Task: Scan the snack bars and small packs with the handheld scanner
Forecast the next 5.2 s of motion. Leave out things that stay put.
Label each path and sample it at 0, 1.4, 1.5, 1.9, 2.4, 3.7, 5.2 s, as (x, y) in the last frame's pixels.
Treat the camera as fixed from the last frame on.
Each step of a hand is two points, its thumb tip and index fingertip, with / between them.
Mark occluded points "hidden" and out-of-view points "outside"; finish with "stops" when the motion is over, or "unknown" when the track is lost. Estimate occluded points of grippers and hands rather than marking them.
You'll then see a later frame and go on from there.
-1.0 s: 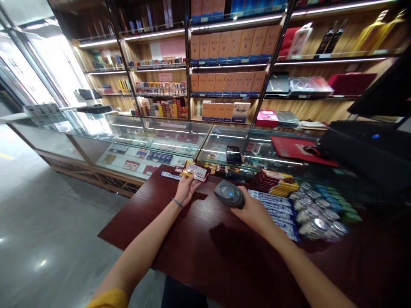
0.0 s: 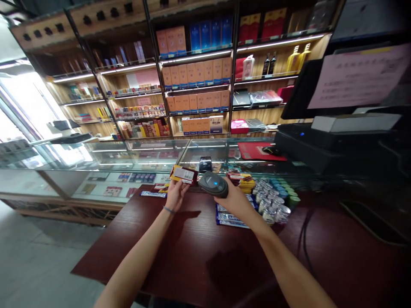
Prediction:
gray handheld barcode scanner: (213, 184) (289, 162) (285, 162) (241, 170) (210, 188) (208, 190) (234, 172)
red and yellow snack pack: (183, 175) (246, 177) (245, 176) hidden hidden hidden hidden
red and yellow snack pack: (161, 186) (161, 186) (161, 186) (161, 186) (169, 188) (173, 185) (198, 172)
left hand: (183, 179)/(181, 177) (248, 187)/(252, 178) (243, 187)/(246, 177) (190, 184)/(192, 178) (172, 193)/(168, 183) (164, 187)/(165, 186) (196, 173)/(195, 170)
right hand: (215, 196)/(215, 181) (280, 172)/(283, 174) (275, 172)/(280, 178) (235, 181)/(240, 186) (208, 199)/(208, 190) (205, 200)/(207, 191) (232, 183)/(232, 174)

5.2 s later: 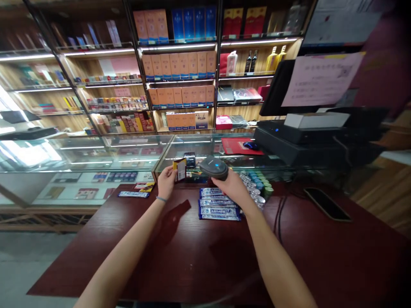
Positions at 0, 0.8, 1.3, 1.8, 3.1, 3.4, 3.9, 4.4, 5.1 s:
gray handheld barcode scanner: (215, 168) (258, 156) (254, 156) (206, 172) (187, 188) (183, 193) (179, 199) (180, 201) (213, 169)
red and yellow snack pack: (180, 169) (228, 171) (227, 170) hidden hidden hidden hidden hidden hidden
blue and white snack bar: (134, 194) (134, 194) (134, 194) (134, 194) (149, 191) (152, 188) (157, 195) (158, 198) (179, 187)
left hand: (178, 170)/(177, 167) (227, 176)/(232, 171) (221, 176)/(225, 168) (153, 186)/(156, 181) (135, 187)/(140, 187) (139, 188)/(141, 189) (153, 192)/(156, 185) (152, 196)/(157, 192) (175, 191)/(176, 187)
right hand: (212, 178)/(213, 169) (249, 167)/(255, 169) (244, 166)/(250, 173) (201, 184)/(204, 184) (184, 199)/(185, 191) (184, 205)/(184, 192) (182, 211)/(181, 198) (183, 212)/(180, 200) (210, 182)/(210, 175)

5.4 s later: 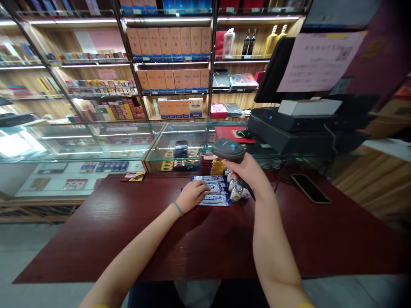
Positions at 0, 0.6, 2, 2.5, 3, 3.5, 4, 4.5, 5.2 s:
gray handheld barcode scanner: (229, 150) (248, 144) (182, 173) (184, 171) (182, 171) (177, 179) (178, 175) (198, 175) (255, 172)
red and yellow snack pack: (134, 177) (134, 177) (139, 179) (140, 175) (149, 173) (149, 170) (148, 168) (160, 158) (220, 155)
left hand: (207, 192)/(210, 190) (212, 199)/(216, 196) (146, 181)/(142, 175) (138, 178)/(140, 175) (135, 171)/(144, 171) (137, 172)/(143, 169) (145, 173)/(143, 169) (155, 159)/(155, 159) (223, 159)/(225, 152)
right hand: (222, 162)/(226, 161) (238, 156)/(246, 164) (180, 184)/(181, 173) (181, 182)/(182, 171) (179, 182)/(182, 172) (177, 191)/(177, 179) (178, 186)/(182, 176) (197, 187)/(200, 175) (249, 178)/(251, 172)

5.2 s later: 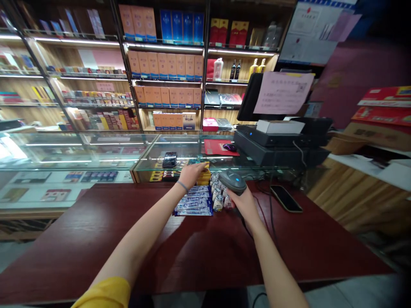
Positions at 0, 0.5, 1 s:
gray handheld barcode scanner: (232, 182) (240, 184) (214, 186)
left hand: (206, 170)/(208, 164) (206, 175)/(212, 169) (180, 186)/(181, 175)
right hand: (226, 188)/(230, 182) (233, 190)/(236, 186) (208, 196)/(215, 187)

